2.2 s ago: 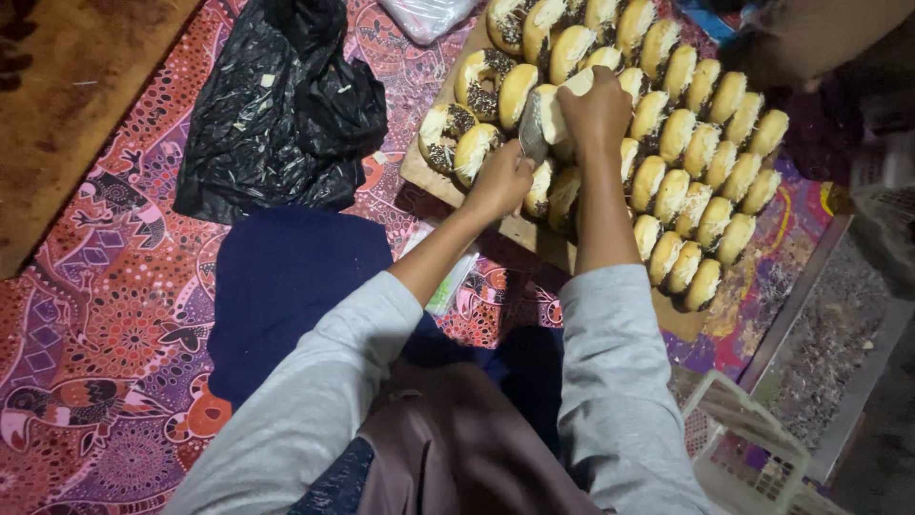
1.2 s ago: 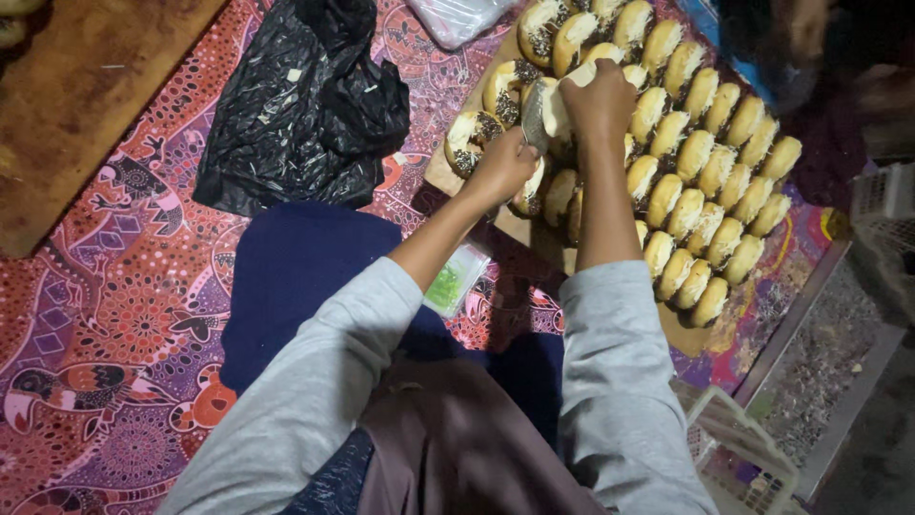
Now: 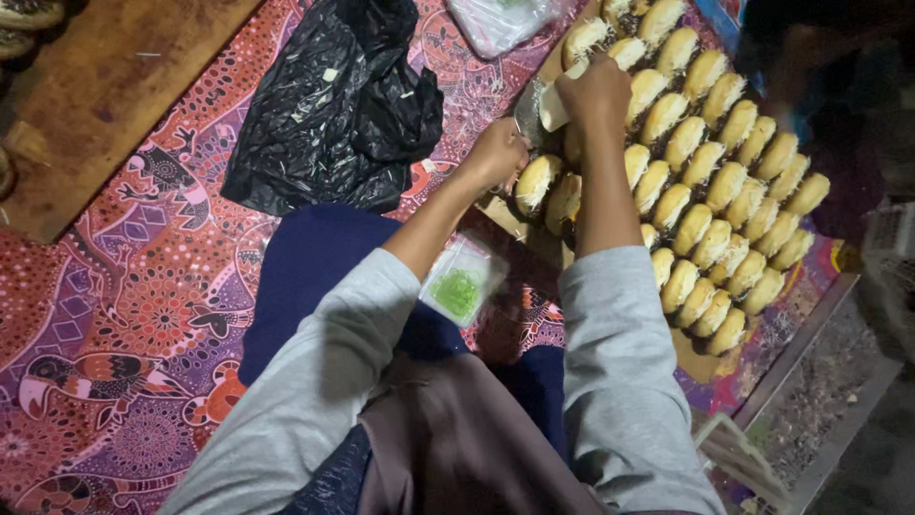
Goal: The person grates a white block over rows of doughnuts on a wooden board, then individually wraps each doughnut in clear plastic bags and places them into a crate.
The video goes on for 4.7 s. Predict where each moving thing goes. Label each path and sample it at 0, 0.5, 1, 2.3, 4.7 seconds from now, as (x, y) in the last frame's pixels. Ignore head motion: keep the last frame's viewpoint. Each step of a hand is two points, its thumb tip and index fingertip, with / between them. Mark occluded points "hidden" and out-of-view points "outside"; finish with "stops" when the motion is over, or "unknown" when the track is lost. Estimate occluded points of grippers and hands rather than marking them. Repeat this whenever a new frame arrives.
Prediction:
white cheese block: (556, 103) (564, 106) (527, 92) hidden (526, 142)
metal hand grater: (529, 114) (461, 168) (386, 132) hidden hidden
left hand: (521, 143)/(529, 147) (450, 203)/(460, 199) (383, 180)/(392, 170) (500, 213)/(487, 214) (499, 297)/(499, 288)
right hand: (565, 82)/(588, 69) (566, 85)/(592, 79) (521, 109)/(523, 74) outside outside

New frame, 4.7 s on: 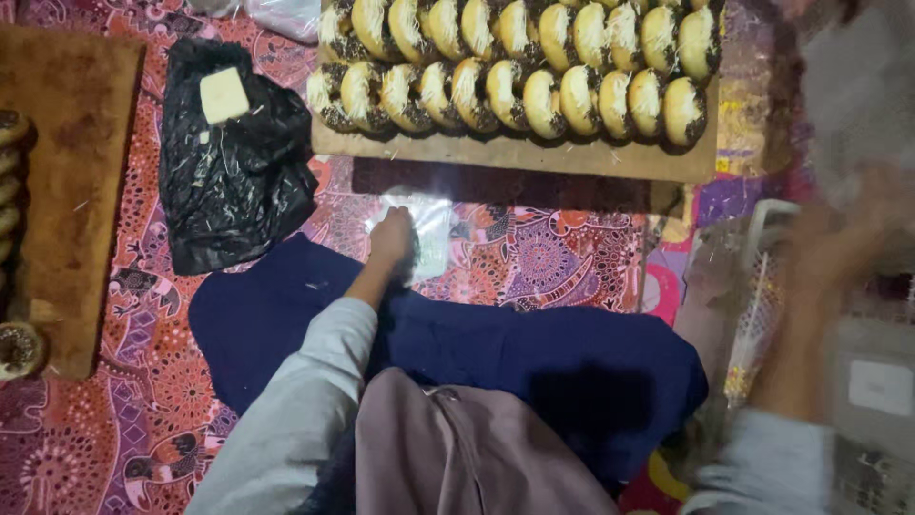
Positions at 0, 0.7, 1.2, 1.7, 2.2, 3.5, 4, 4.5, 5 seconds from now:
clear plastic bag with green print: (417, 236) (417, 236) (425, 227) (425, 227) (422, 220) (464, 226) (524, 196) (523, 213) (572, 184)
left hand: (407, 220)/(405, 213) (409, 218)/(407, 209) (409, 212)/(409, 206) (416, 211)/(418, 205) (411, 200)/(412, 196) (463, 202)/(462, 198) (522, 216)/(510, 179) (506, 208)/(509, 204) (552, 204)/(556, 188)
right hand: (779, 208)/(842, 179) (465, 213)/(472, 197) (455, 230)/(455, 221) (457, 217)/(465, 197) (443, 210)/(455, 181) (488, 220)/(482, 209) (529, 188)/(535, 170) (537, 209)/(535, 198) (569, 204)/(580, 150)

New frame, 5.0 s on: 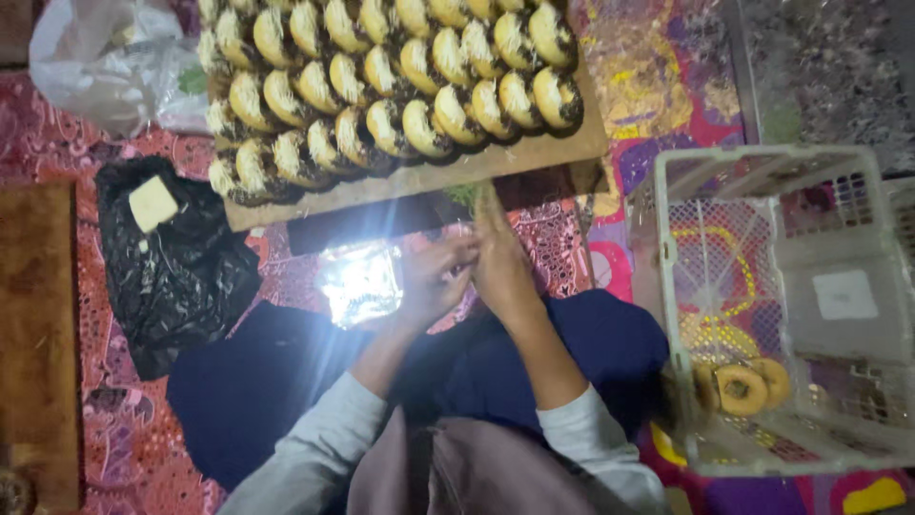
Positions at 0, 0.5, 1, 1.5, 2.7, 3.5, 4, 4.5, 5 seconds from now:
clear plastic bag with green print: (472, 229) (479, 211) (455, 168) (452, 167) (413, 195) (405, 227) (398, 213) (338, 262) (256, 411)
doughnut with chocolate and cheese: (556, 97) (556, 97) (587, 106) (604, 124) (432, 231) (420, 255) (408, 224) (323, 264) (227, 429)
left hand: (461, 250)/(459, 236) (456, 174)/(447, 164) (407, 135)/(430, 138) (406, 145)/(439, 140) (366, 192)/(379, 165) (347, 223)/(377, 179) (430, 283)/(398, 264) (375, 317)/(363, 297) (234, 406)/(247, 396)
right hand: (480, 244)/(474, 194) (487, 215)/(481, 197) (577, 125)/(610, 126) (581, 132)/(639, 112) (422, 265)/(465, 203) (424, 281)/(455, 237) (418, 249)/(441, 204) (384, 268)/(372, 235) (258, 398)/(258, 389)

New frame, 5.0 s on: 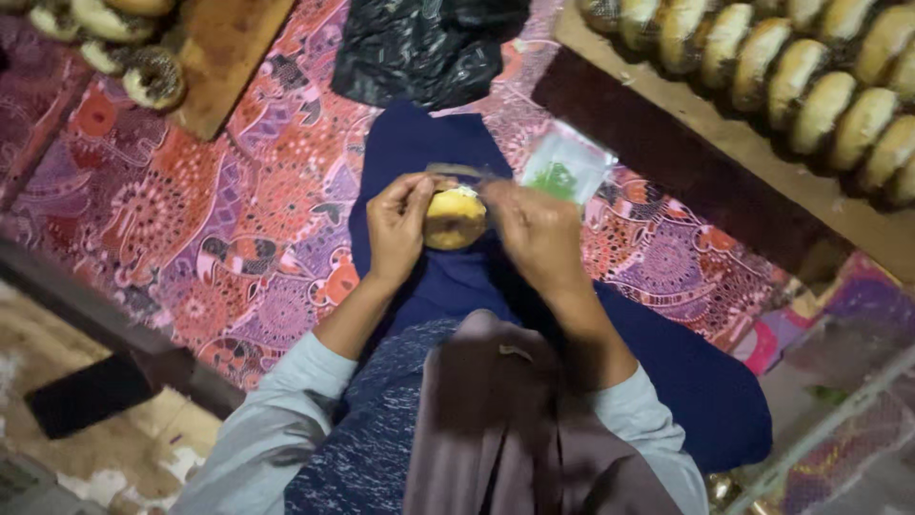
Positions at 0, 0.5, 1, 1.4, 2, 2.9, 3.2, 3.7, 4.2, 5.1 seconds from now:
clear plastic bag with green print: (456, 209) (412, 207) (419, 199) (424, 178) (449, 208) (409, 191) (397, 208) (435, 231) (453, 244) (426, 207)
doughnut with chocolate and cheese: (455, 217) (412, 214) (420, 205) (421, 195) (449, 216) (407, 195) (396, 208) (432, 230) (448, 240) (425, 207)
left hand: (432, 184)/(446, 183) (424, 186)/(429, 176) (420, 188)/(424, 174) (414, 193)/(421, 177) (417, 187)/(441, 194) (392, 182)/(417, 182) (419, 207)/(438, 205) (452, 245)/(461, 238) (479, 285)/(484, 269) (430, 180)/(450, 188)
right hand: (481, 206)/(483, 195) (441, 187)/(426, 155) (456, 201)/(451, 174) (505, 209)/(523, 170) (493, 195)/(470, 185) (474, 146)/(473, 139) (478, 217)/(470, 204) (493, 244)/(497, 221) (501, 264)/(503, 248) (493, 212)/(484, 196)

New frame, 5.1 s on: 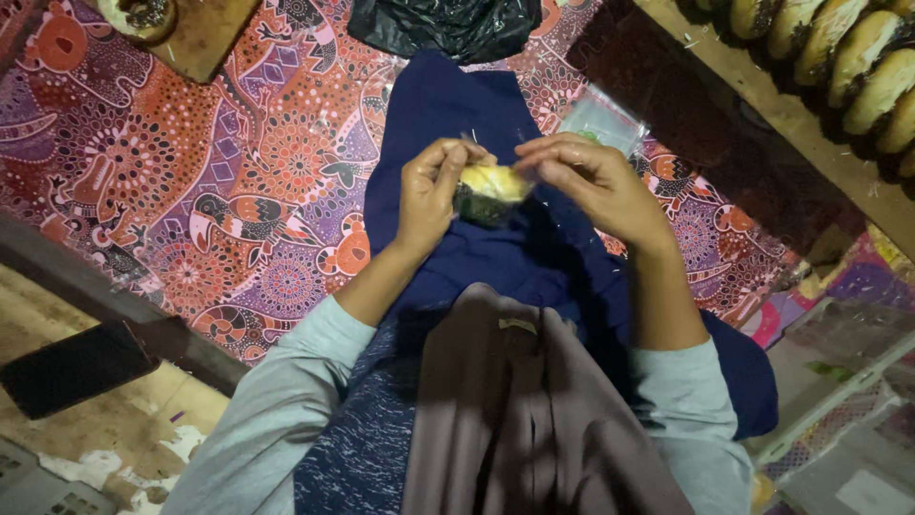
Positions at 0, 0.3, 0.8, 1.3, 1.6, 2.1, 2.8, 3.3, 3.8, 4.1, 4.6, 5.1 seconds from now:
clear plastic bag with green print: (490, 192) (491, 182) (461, 194) (665, 241) stops
doughnut with chocolate and cheese: (489, 192) (491, 188) (463, 193) (665, 241) stops
clear plastic bag with green print: hidden hidden hidden (592, 164) (592, 164) (630, 180) (782, 205) (905, 212) (899, 142) outside (894, 80) outside
left hand: (461, 148)/(480, 157) (461, 131)/(473, 143) (439, 204)/(432, 220) (597, 172)/(606, 155) (582, 178)/(592, 165) (644, 159)/(643, 156) (728, 159)/(736, 149) (780, 206)/(816, 165) (883, 72)/(893, 52) (907, 9)/outside outside/(903, 17) (898, 183)/(891, 83)
right hand: (534, 189)/(523, 171) (530, 152)/(527, 151) (503, 192)/(515, 202) (696, 233)/(707, 230) (665, 192)/(686, 184) (655, 190)/(670, 176) (812, 216)/(839, 201) (828, 212)/(910, 169) outside/(913, 183) outside outside (883, 140)/outside

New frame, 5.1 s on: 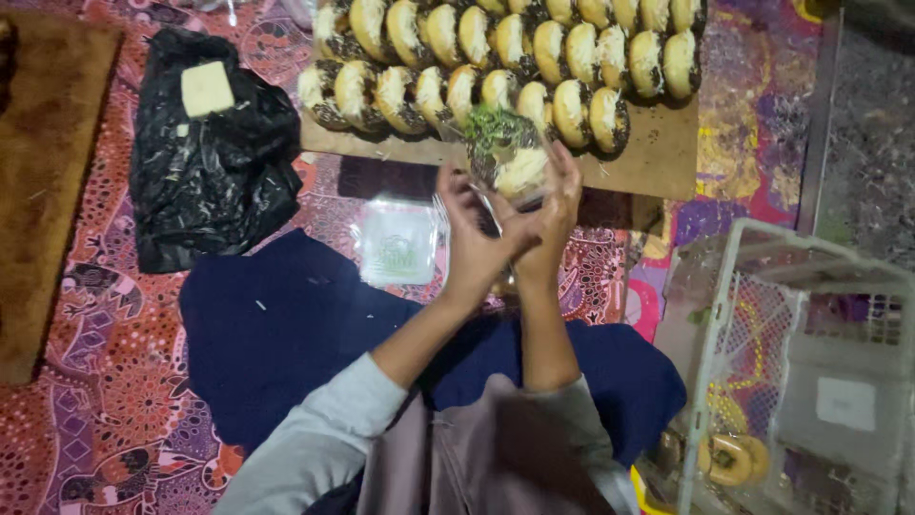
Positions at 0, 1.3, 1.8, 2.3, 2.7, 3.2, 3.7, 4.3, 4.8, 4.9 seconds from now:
clear plastic bag with green print: (506, 157) (235, 376) (270, 360) (254, 335) (468, 295) (501, 294) stops
doughnut with chocolate and cheese: (512, 164) (211, 384) (258, 377) (246, 336) (468, 295) (501, 293) stops
clear plastic bag with green print: hidden (383, 274) (383, 274) (383, 274) (383, 274) (403, 275) (435, 262) (459, 201) (452, 188) (450, 190)
doughnut with chocolate and cheese: (609, 120) (609, 120) (609, 120) (609, 120) (609, 120) (609, 120) (609, 120) (609, 120) (619, 145) (612, 160)
left hand: (517, 213)/(462, 165) (242, 345)/(252, 335) (199, 344)/(215, 322) (240, 359)/(245, 378) (401, 275)/(391, 257) (412, 277)/(409, 260) (431, 282)/(424, 262) (416, 173)/(429, 166) (409, 163)/(444, 161) (405, 160)/(440, 157)
right hand: (502, 190)/(539, 147) (262, 322)/(233, 302) (312, 336)/(300, 327) (320, 327)/(330, 334) (487, 283)/(489, 278) (433, 267)/(444, 255) (430, 278)/(438, 240) (607, 190)/(591, 185) (594, 165)/(652, 149) (592, 182)/(645, 163)

